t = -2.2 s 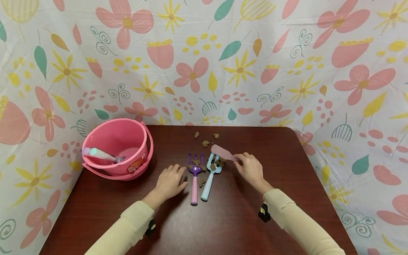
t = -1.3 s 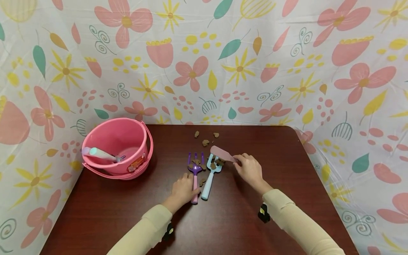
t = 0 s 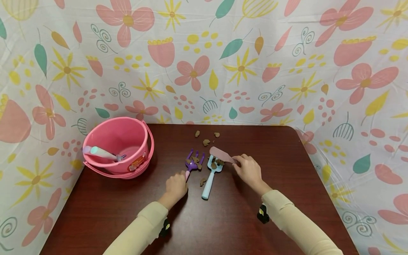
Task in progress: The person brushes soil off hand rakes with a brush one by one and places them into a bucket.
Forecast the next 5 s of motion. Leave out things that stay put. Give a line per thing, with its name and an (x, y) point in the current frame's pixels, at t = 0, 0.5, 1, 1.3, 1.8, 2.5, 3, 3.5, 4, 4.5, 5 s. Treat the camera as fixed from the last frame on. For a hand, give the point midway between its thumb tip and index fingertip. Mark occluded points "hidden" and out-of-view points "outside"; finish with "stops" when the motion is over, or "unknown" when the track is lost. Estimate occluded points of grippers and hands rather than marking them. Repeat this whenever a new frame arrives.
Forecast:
purple hand rake with pink handle: (189, 170) (188, 169) (188, 166) (188, 164) (189, 164) (189, 161) (185, 159) (183, 158) (183, 160) (189, 162) (195, 165)
pink brush: (226, 157) (225, 157) (220, 158) (216, 159) (208, 161) (207, 161) (212, 158) (217, 160) (215, 158) (206, 157) (203, 158)
left hand: (190, 182) (187, 181) (187, 177) (188, 176) (190, 175) (188, 172) (184, 171) (182, 170) (182, 171) (188, 173) (193, 175)
right hand: (239, 161) (239, 161) (234, 162) (230, 163) (223, 164) (222, 164) (226, 163) (231, 163) (229, 162) (221, 161) (218, 161)

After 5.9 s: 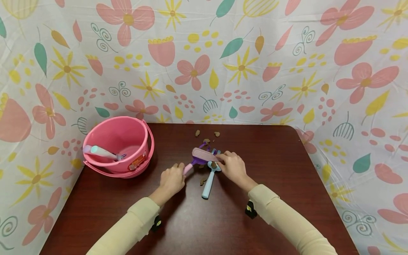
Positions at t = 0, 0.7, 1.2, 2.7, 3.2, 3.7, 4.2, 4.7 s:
purple hand rake with pink handle: (193, 164) (192, 164) (192, 164) (192, 162) (187, 160) (184, 160) (190, 162) (191, 161)

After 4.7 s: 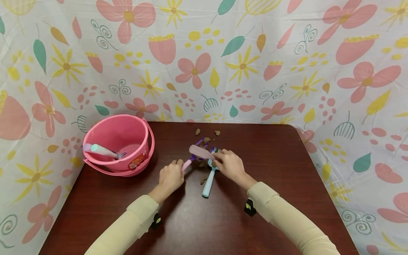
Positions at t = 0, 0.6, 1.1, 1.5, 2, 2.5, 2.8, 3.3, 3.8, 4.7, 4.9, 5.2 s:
purple hand rake with pink handle: (191, 160) (187, 157) (184, 157) (183, 156) (188, 158) (191, 159) (191, 160) (189, 159) stops
pink brush: (205, 154) (211, 156) (214, 157) (219, 158) (211, 152) (207, 154) (209, 154) (213, 154) (217, 153) (206, 153) (206, 154) (210, 152)
left hand: (189, 170) (185, 168) (183, 167) (181, 166) (186, 168) (189, 170) (189, 170) (186, 170) stops
right hand: (220, 158) (226, 160) (229, 161) (233, 162) (226, 157) (222, 158) (224, 158) (228, 157) (231, 157) (222, 157) (221, 157) (224, 157)

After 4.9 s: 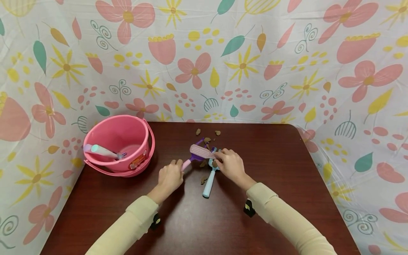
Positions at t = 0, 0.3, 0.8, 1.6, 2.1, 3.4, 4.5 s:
purple hand rake with pink handle: (191, 159) (188, 158) (185, 159) (184, 159) (182, 156) (175, 142) (144, 127)
pink brush: (207, 154) (210, 152) (215, 150) (221, 147) (225, 147) (228, 148) (229, 149)
left hand: (188, 170) (186, 169) (183, 169) (181, 170) (179, 166) (166, 149) (135, 138)
right hand: (222, 157) (225, 157) (230, 153) (237, 151) (240, 151) (243, 153) (244, 154)

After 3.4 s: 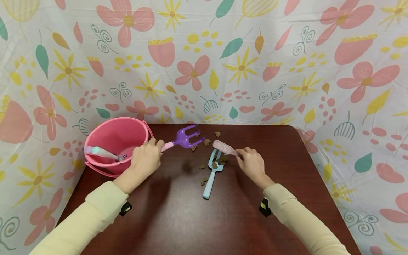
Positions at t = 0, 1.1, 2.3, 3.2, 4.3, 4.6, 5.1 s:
purple hand rake with pink handle: (175, 143) (144, 129) (113, 133) (117, 140) (117, 153) (115, 156) (114, 156)
left hand: (166, 150) (135, 139) (104, 141) (107, 145) (116, 150) (112, 147) (116, 139)

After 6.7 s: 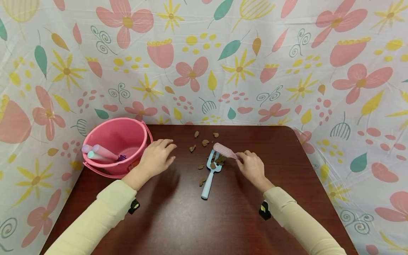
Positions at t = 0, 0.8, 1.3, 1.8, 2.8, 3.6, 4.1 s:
left hand: (181, 151) (203, 168) (212, 173) (216, 173) (217, 181) (213, 180) (209, 178)

